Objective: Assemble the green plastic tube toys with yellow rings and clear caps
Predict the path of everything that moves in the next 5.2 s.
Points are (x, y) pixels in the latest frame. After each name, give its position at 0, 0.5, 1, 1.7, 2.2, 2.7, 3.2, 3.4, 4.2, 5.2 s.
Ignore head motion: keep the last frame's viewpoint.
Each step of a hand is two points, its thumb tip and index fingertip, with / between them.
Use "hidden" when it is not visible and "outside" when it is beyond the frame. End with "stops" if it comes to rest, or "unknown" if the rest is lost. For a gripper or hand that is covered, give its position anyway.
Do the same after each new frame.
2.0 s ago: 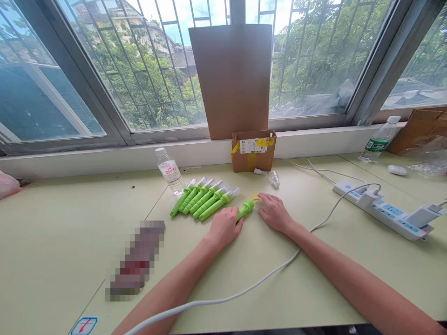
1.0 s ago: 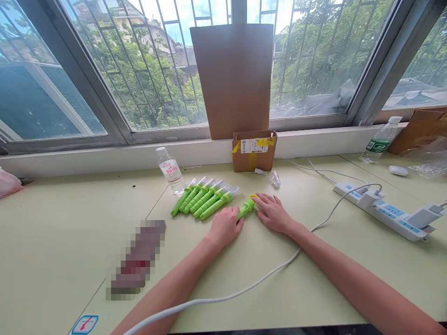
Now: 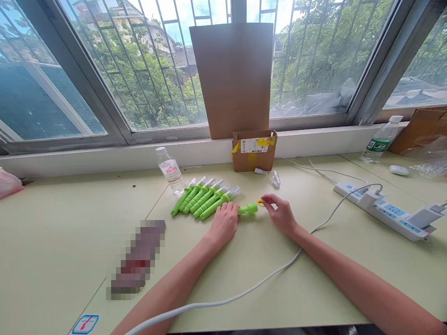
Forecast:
green plastic tube: (244, 210) (245, 211) (247, 211) (247, 212) (247, 211) (246, 211) (245, 212) (245, 212) (246, 213) (245, 221)
left hand: (236, 216)/(238, 213) (238, 215)/(239, 213) (241, 217)/(243, 214) (240, 216)/(242, 214) (242, 216)/(243, 213) (243, 216)/(244, 208) (244, 218)/(245, 209) (245, 217)/(245, 209) (250, 216)/(247, 214) (253, 215)/(250, 216)
right hand: (264, 201)/(262, 200) (260, 206)/(260, 205) (262, 204)/(260, 204) (260, 205)/(259, 207) (256, 210)/(259, 205) (257, 209)/(260, 206) (257, 209)/(263, 208) (257, 209)/(263, 207) (258, 209)/(263, 208) (260, 208)/(267, 208)

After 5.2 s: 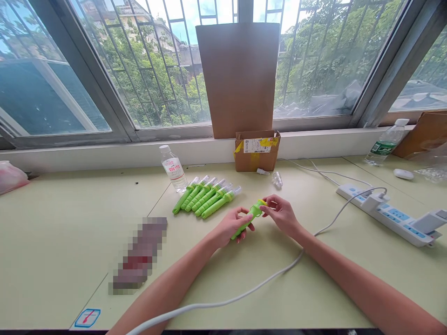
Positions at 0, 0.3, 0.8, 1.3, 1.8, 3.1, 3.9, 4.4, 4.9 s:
green plastic tube: (247, 221) (249, 215) (249, 216) (248, 215) (249, 213) (247, 211) (246, 213) (248, 211) (246, 215)

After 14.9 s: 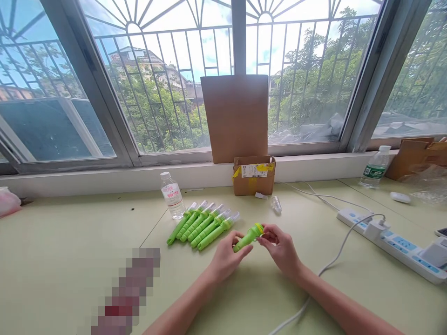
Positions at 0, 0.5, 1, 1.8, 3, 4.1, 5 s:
left hand: (252, 246)/(246, 245) (248, 245)/(244, 243) (250, 242)/(245, 256) (247, 237)/(249, 254) (251, 243)/(247, 247) stops

